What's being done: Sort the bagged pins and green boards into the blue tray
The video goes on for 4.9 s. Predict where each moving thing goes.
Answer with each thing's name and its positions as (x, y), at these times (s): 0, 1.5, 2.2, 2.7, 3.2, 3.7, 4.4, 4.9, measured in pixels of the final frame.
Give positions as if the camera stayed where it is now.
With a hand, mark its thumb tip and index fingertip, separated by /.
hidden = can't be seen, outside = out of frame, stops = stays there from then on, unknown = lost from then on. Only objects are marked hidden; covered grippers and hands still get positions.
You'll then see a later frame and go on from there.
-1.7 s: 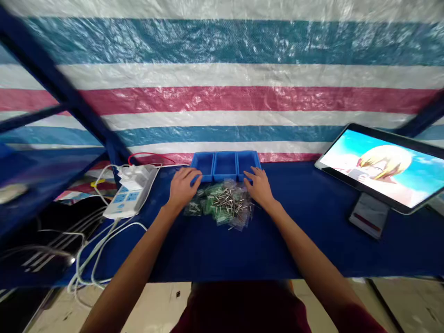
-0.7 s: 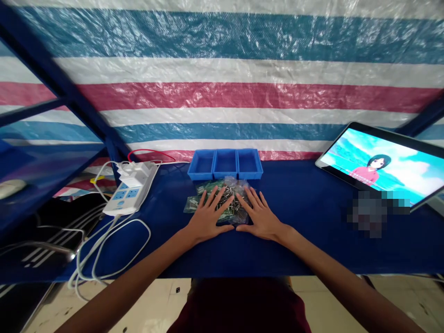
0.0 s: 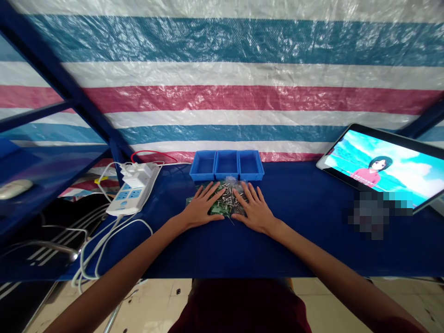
left hand: (224, 218)/(225, 189) (218, 214)/(214, 186) (223, 215)/(223, 187) (223, 214)/(221, 186) unknown

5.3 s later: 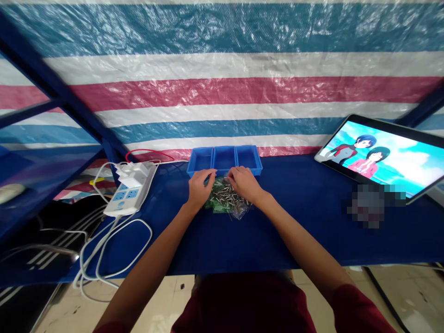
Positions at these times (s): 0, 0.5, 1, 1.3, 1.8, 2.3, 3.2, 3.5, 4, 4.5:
left hand: (215, 174)/(218, 172) (220, 177)/(222, 173) (223, 180)/(223, 177) (221, 179)/(223, 178) (218, 178)/(220, 182) (222, 180)/(223, 180) (224, 182)/(225, 181) (223, 177)/(222, 179) stops

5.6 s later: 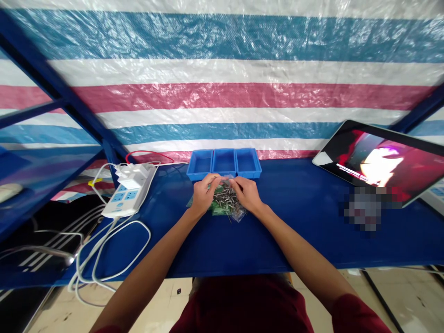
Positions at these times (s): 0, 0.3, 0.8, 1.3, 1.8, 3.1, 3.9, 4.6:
metal pin: hidden hidden hidden hidden hidden (223, 181) (203, 163) (202, 165)
left hand: (221, 179)/(225, 180) (225, 184)/(225, 181) (224, 182)/(223, 178) (222, 180)/(216, 195) (218, 178)/(221, 180) (223, 182)/(224, 179) (199, 169)/(198, 167) (225, 192)/(223, 183)

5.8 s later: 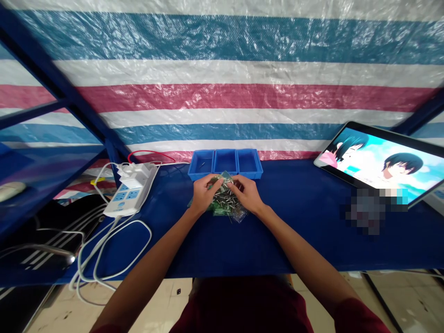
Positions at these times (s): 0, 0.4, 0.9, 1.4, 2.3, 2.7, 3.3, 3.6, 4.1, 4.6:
bagged green board: (225, 179) (225, 183) (227, 180) (226, 180) (226, 161) stops
left hand: (223, 180)/(222, 180) (222, 179)/(221, 185) (222, 179)/(224, 182) (216, 174)/(216, 173) (224, 183)/(225, 182) (226, 186)/(228, 183) (226, 183)/(224, 173) (224, 181)/(218, 164) (227, 183)/(226, 185) (228, 185)/(226, 186)
right hand: (228, 184)/(228, 184) (229, 183)/(230, 190) (231, 181)/(232, 186) (236, 178)/(235, 180) (233, 181)/(235, 184) (237, 179)/(237, 182) (236, 177)/(235, 180) (234, 182)/(229, 172) (232, 180)/(230, 183) (235, 183)/(228, 175)

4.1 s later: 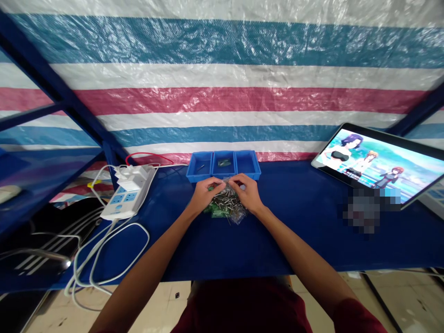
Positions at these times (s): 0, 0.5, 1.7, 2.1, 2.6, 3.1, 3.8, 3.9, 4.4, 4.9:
small clear plastic bag: (227, 184) (228, 184) (224, 182) (233, 169) (245, 166) stops
left hand: (226, 185)/(224, 187) (226, 187)/(224, 188) (222, 181)/(219, 192) (216, 179)/(212, 192) (219, 184)/(220, 185) (221, 186)/(223, 188) (223, 186)/(223, 187) (220, 184)/(222, 185) (227, 180)/(224, 183) (225, 184)/(222, 187)
right hand: (231, 182)/(229, 185) (233, 185)/(227, 177) (226, 190)/(221, 180) (237, 175)/(237, 181) (238, 180)/(236, 180) (229, 191)/(233, 194) (232, 180)/(231, 182) (231, 181)/(229, 184) (233, 180)/(230, 182) (229, 183)/(228, 191)

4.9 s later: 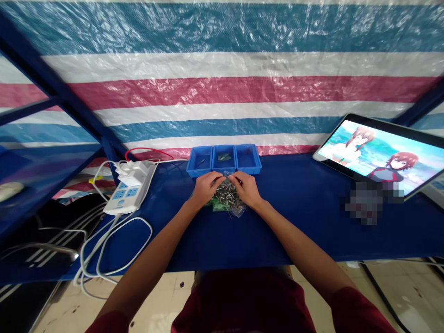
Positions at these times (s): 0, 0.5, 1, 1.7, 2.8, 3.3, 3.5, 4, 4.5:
left hand: (224, 178)/(222, 181) (222, 178)/(221, 183) (224, 178)/(225, 178) (223, 178)/(228, 172) (226, 179)/(225, 176) (223, 179)/(223, 178) (219, 175)/(220, 174) (225, 175)/(225, 172) (225, 178)/(224, 177)

